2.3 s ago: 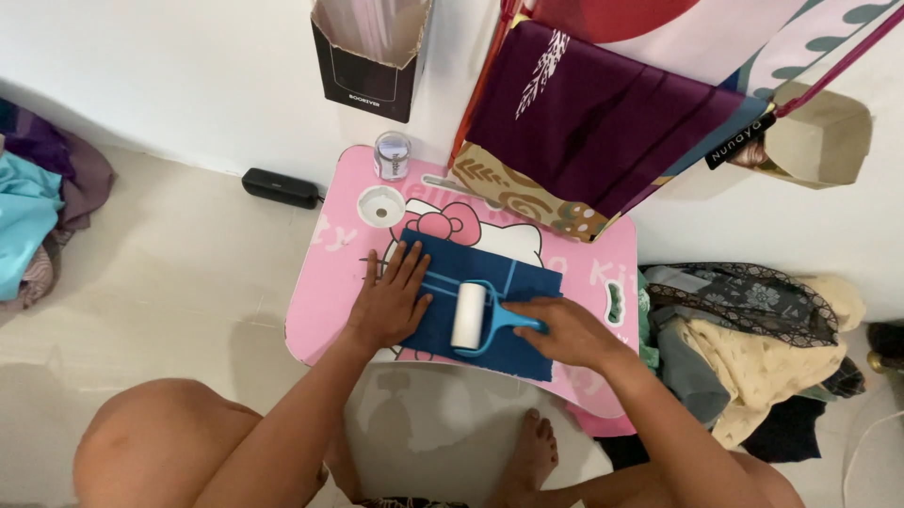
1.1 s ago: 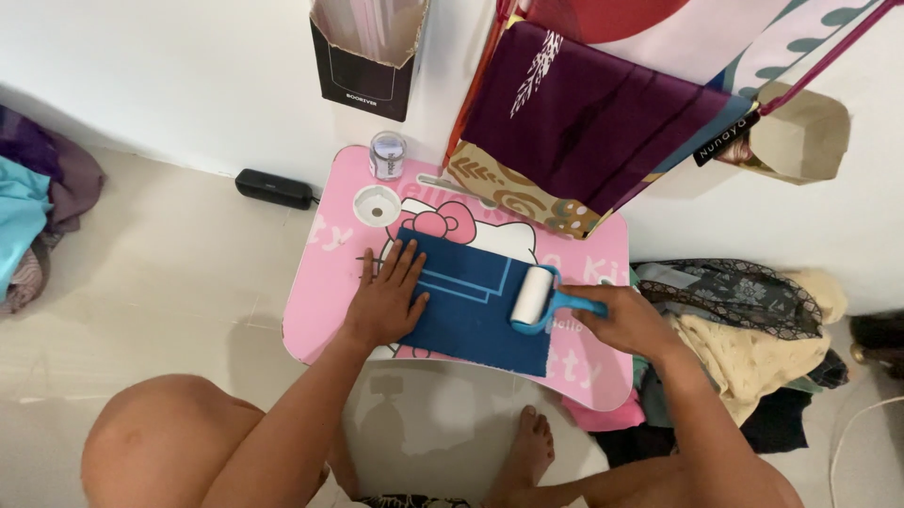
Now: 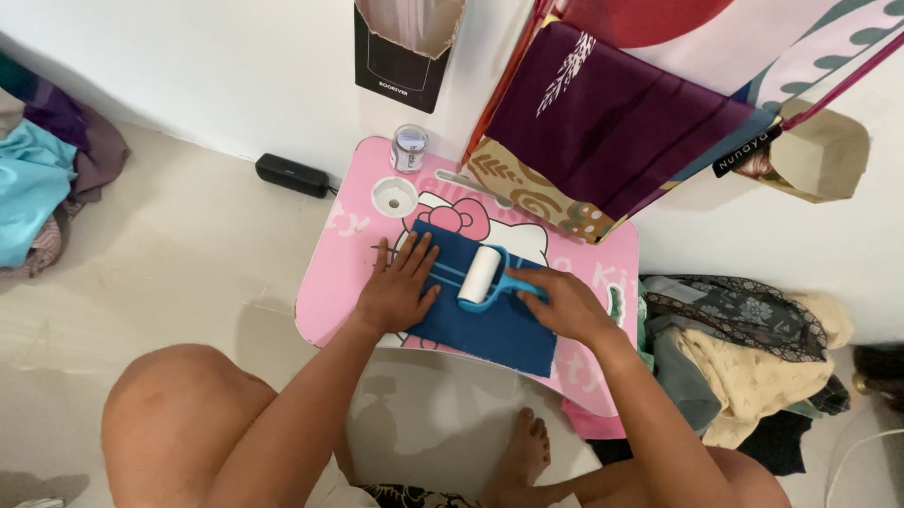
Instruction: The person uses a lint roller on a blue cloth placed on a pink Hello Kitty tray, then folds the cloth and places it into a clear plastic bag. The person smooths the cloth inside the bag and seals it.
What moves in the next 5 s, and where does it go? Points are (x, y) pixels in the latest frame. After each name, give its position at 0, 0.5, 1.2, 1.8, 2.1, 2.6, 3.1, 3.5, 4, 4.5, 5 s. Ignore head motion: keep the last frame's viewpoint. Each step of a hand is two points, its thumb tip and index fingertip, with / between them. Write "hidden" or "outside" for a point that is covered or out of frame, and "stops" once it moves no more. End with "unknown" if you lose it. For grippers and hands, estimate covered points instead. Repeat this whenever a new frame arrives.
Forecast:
blue lint roller: (494, 279) (566, 288) (594, 294) (480, 272) (424, 238) (469, 316) (406, 291) (427, 331) (427, 322) (378, 316) (513, 275)
left hand: (439, 287)/(437, 251) (441, 290)/(439, 253) (481, 320)/(475, 272) (559, 401)/(558, 330) (555, 407)/(561, 330) (540, 360)/(547, 346) (478, 335)/(495, 311) (498, 282)/(535, 227) (524, 368)/(555, 293) (559, 412)/(572, 346) (425, 282)/(433, 253)
right hand: (522, 295)/(506, 275) (595, 301)/(580, 280) (625, 314)/(610, 290) (507, 285)/(490, 264) (448, 251)/(435, 226) (497, 329)/(479, 306) (435, 302)/(418, 285) (453, 345)/(436, 328) (456, 331)/(435, 317) (408, 331)/(387, 313) (538, 294)/(524, 270)

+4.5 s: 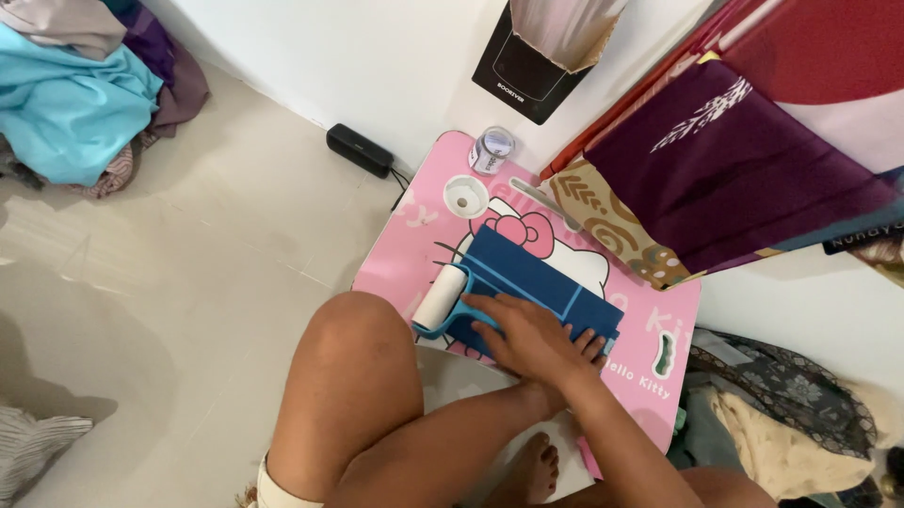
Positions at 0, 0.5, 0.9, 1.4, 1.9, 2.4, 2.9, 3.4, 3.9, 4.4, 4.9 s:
blue lint roller: (452, 303) (590, 290) (544, 331) (614, 339) (623, 332) (601, 287) (631, 289) (520, 262) (508, 289) (505, 307) (508, 283)
left hand: (608, 440)/(629, 375) (490, 278)/(503, 250) (485, 275)/(483, 242) (486, 274)/(484, 241) (484, 272)/(481, 238) (484, 273)/(482, 238) (511, 317)/(500, 266) (504, 361)/(504, 320) (473, 312)/(474, 315) (454, 273)/(450, 270) (457, 265)/(446, 251)
right hand: (480, 325)/(460, 302) (617, 317)/(605, 290) (574, 355)/(555, 331) (647, 361)/(630, 336) (654, 349)/(638, 327) (629, 306)/(618, 282) (652, 329)/(651, 302) (520, 281)/(525, 260) (497, 310)/(507, 287) (499, 325)/(509, 308) (493, 304)/(509, 285)

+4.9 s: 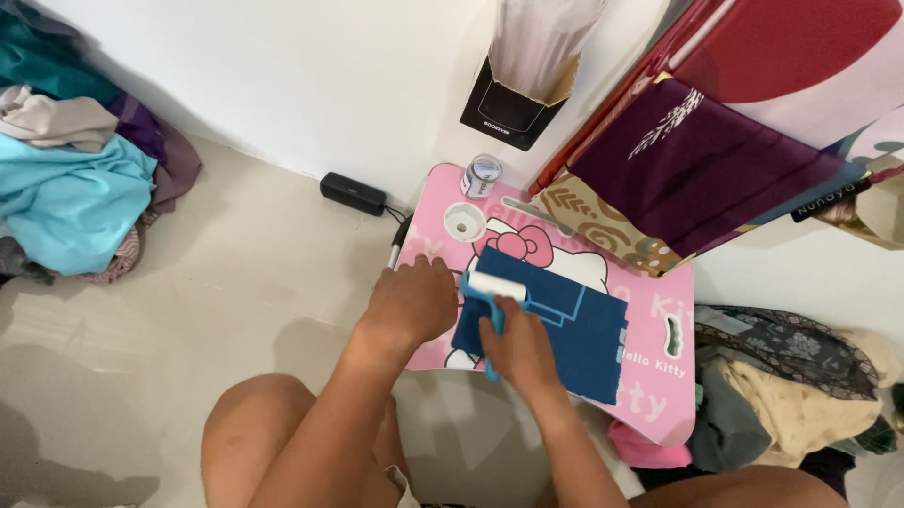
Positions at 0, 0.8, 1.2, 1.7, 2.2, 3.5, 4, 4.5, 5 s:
blue lint roller: (494, 299) (891, 268) (884, 228) (862, 228) (854, 236) stops
blue striped cloth: (544, 322) (544, 322) (544, 322) (544, 322) (548, 347) (535, 325) (530, 337) (533, 353) (559, 338)
left hand: (442, 292)/(430, 280) (444, 357)/(427, 332) unknown
right hand: (483, 322)/(495, 301) (900, 312)/outside (883, 262)/outside (860, 260)/outside outside (457, 397)/(490, 322) (482, 404)/(495, 351) (505, 419)/(498, 375) (574, 350)/(565, 339)

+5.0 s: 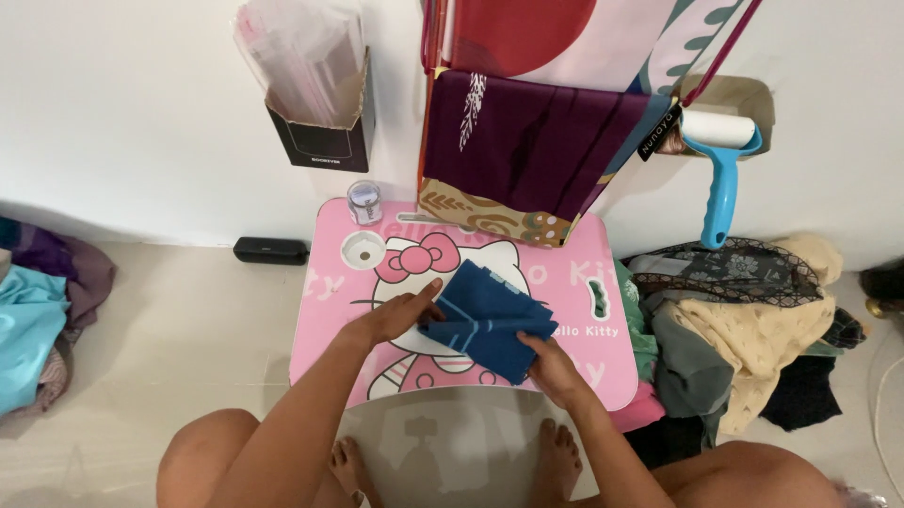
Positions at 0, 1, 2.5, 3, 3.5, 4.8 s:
blue striped cloth: (489, 319) (470, 358) (488, 312) (487, 314) (493, 312) (500, 309)
left hand: (443, 276)/(444, 322) (414, 363)/(425, 351) (440, 303)/(434, 291) (438, 312)/(434, 295) (482, 325)/(492, 293) (470, 377)/(460, 297)
right hand: (515, 326)/(510, 318) (474, 421)/(480, 376) (522, 343)/(542, 322) (524, 344)/(550, 317) (487, 327)/(496, 295) (523, 377)/(528, 313)

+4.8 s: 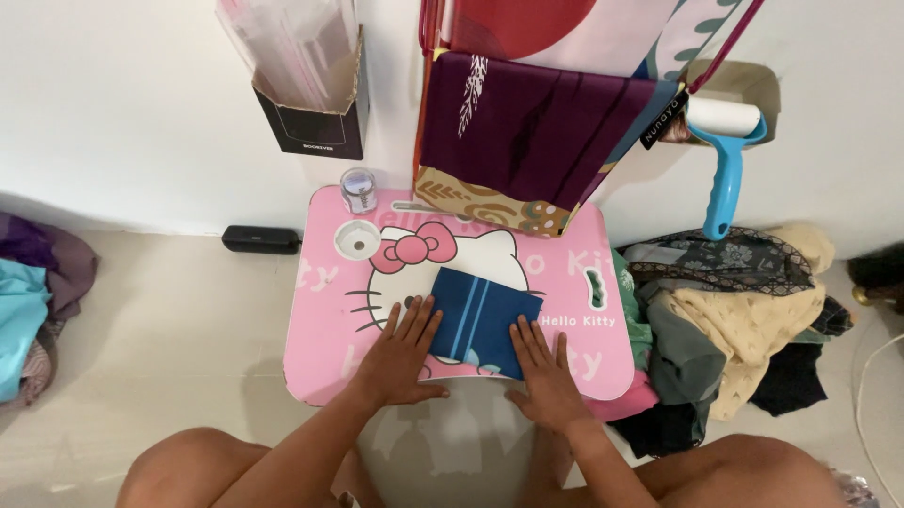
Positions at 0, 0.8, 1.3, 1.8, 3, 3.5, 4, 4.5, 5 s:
blue lint roller: (726, 143) (731, 148) (586, 243) (440, 313) (429, 328) (438, 280) (485, 326) (446, 348) (484, 368)
blue striped cloth: (483, 322) (476, 333) (444, 338) (410, 361) stops
left hand: (451, 394)/(440, 312) (521, 380)/(512, 325) (539, 390)/(522, 328) (532, 392)/(516, 335) (529, 400)/(504, 338) (489, 347)/(476, 309) (429, 327)/(432, 295) (426, 315)/(429, 294) (425, 319)/(428, 293)
right hand: (506, 392)/(512, 327) (710, 183)/(739, 154) (619, 283)/(618, 243) (471, 327)/(453, 306) (465, 339)/(444, 322) (471, 296)/(451, 271) (520, 343)/(498, 323) (481, 360)/(459, 342) (520, 384)/(498, 360)

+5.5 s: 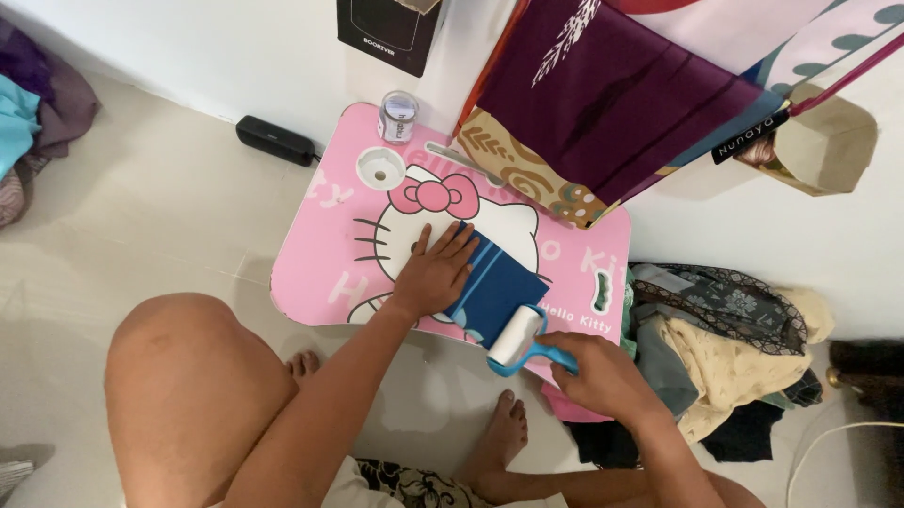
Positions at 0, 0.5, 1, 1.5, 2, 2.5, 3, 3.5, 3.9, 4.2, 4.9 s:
blue lint roller: (528, 343) (528, 275) (533, 288) (549, 332) (520, 295) (536, 333) (546, 303) (528, 254) (474, 245) (465, 234) (435, 264)
left hand: (473, 265)/(480, 239) (472, 268)/(479, 240) (473, 267)/(480, 240) (473, 267)/(479, 239) (470, 267)/(478, 239) (470, 267)/(477, 240) (470, 268)/(476, 240) (540, 356)/(536, 299) (539, 359)/(533, 302) (535, 357)/(530, 301) (528, 358)/(512, 334)
right hand: (561, 366)/(538, 344) (553, 300)/(538, 279) (556, 311)/(540, 286) (578, 354)/(558, 336) (546, 326)/(528, 302) (567, 356)/(548, 335) (574, 326)/(557, 304) (552, 284)/(538, 255) (500, 266)/(486, 248) (488, 260)/(474, 237) (463, 285)/(444, 263)

